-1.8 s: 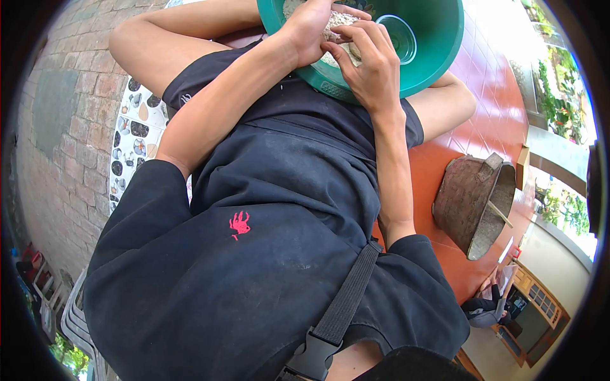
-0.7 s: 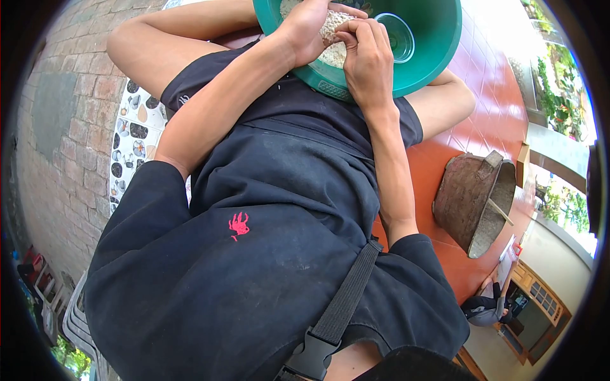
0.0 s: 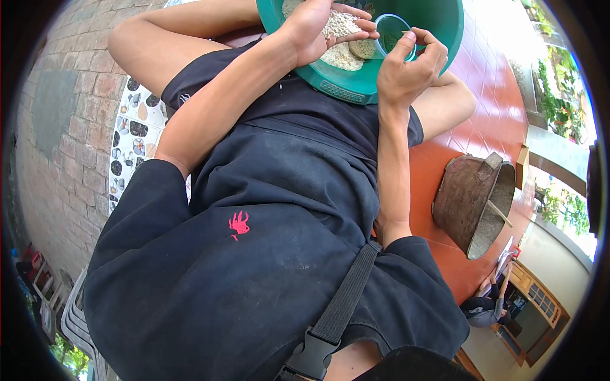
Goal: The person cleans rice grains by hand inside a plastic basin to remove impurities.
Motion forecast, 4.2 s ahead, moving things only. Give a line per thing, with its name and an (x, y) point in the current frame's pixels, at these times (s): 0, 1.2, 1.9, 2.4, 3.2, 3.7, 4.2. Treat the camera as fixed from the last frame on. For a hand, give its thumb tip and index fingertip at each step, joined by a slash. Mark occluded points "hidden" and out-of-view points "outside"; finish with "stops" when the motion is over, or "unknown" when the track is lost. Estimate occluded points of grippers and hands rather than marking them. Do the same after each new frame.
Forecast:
right hand: (412, 34)/(412, 34) (351, 29)/(352, 27) (379, 25)/(374, 21) (404, 27)/(399, 23) (412, 30)/(410, 27) (414, 31)/(414, 29) (360, 39)/(364, 32)

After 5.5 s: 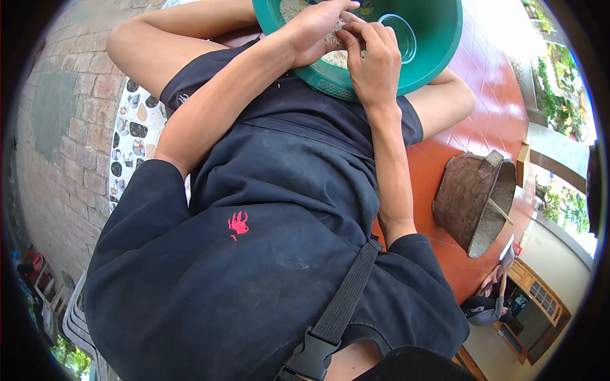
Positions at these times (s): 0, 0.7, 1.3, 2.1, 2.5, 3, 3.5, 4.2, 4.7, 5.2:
right hand: (343, 33)/(346, 26) (366, 24)/(361, 20) (372, 24)/(369, 17) (377, 24)/(373, 18) (390, 24)/(389, 18) (336, 39)/(337, 28) (338, 34)/(341, 29) (393, 25)/(401, 29) (395, 25)/(402, 31) (335, 33)/(338, 21)

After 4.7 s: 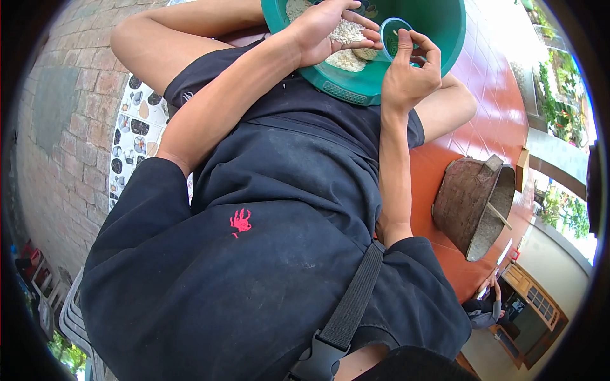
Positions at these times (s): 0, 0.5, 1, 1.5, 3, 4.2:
right hand: (400, 30)/(407, 36) (341, 35)/(344, 24) (336, 39)/(342, 32) (346, 37)/(350, 33) (342, 39)/(350, 35) (346, 34)/(352, 24)

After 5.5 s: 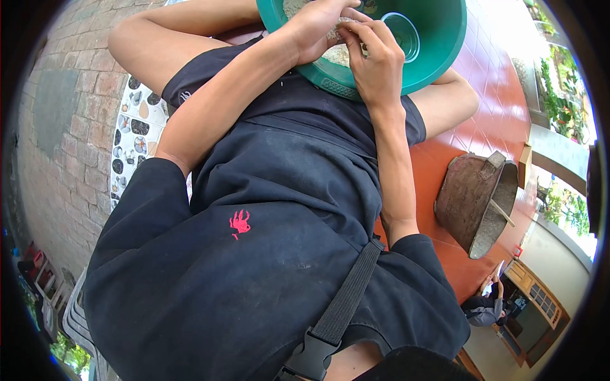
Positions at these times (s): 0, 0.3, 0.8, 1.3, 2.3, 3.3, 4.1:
right hand: (345, 33)/(346, 25) (346, 33)/(349, 28) (425, 35)/(427, 36) (342, 30)/(357, 23) (387, 21)/(374, 23) (345, 36)/(348, 27) (401, 31)/(411, 22)

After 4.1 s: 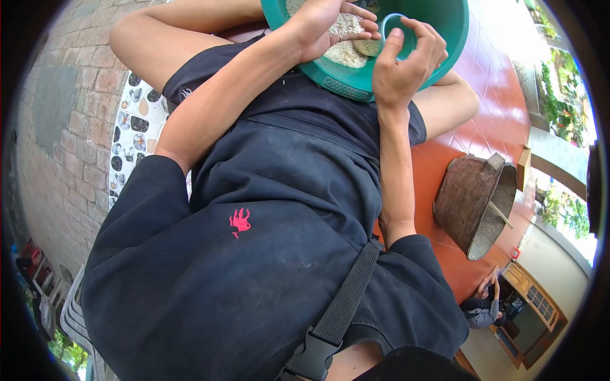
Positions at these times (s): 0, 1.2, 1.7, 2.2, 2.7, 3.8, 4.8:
right hand: (404, 32)/(414, 23) (381, 28)/(386, 20) (354, 31)/(356, 23) (369, 23)/(369, 25) (366, 25)/(370, 22) (354, 35)/(355, 28) (382, 27)/(383, 25)

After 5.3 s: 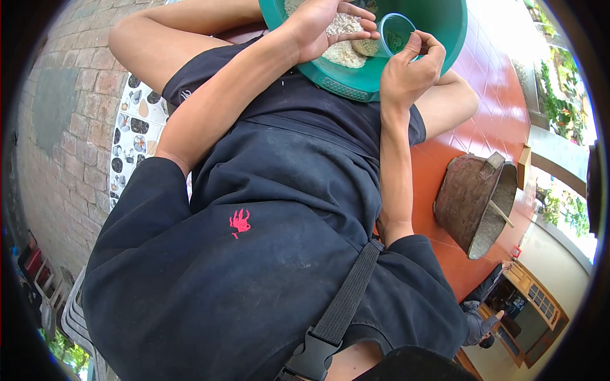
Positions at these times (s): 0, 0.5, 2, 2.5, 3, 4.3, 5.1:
left hand: outside/(367, 15) outside/(367, 15) (358, 1)/(376, 22) outside/(375, 18) stops
right hand: (414, 32)/(415, 38) (421, 36)/(419, 38) (353, 34)/(364, 32) (372, 26)/(379, 25) (349, 32)/(360, 25) (384, 25)/(377, 21) (404, 25)/(392, 19)

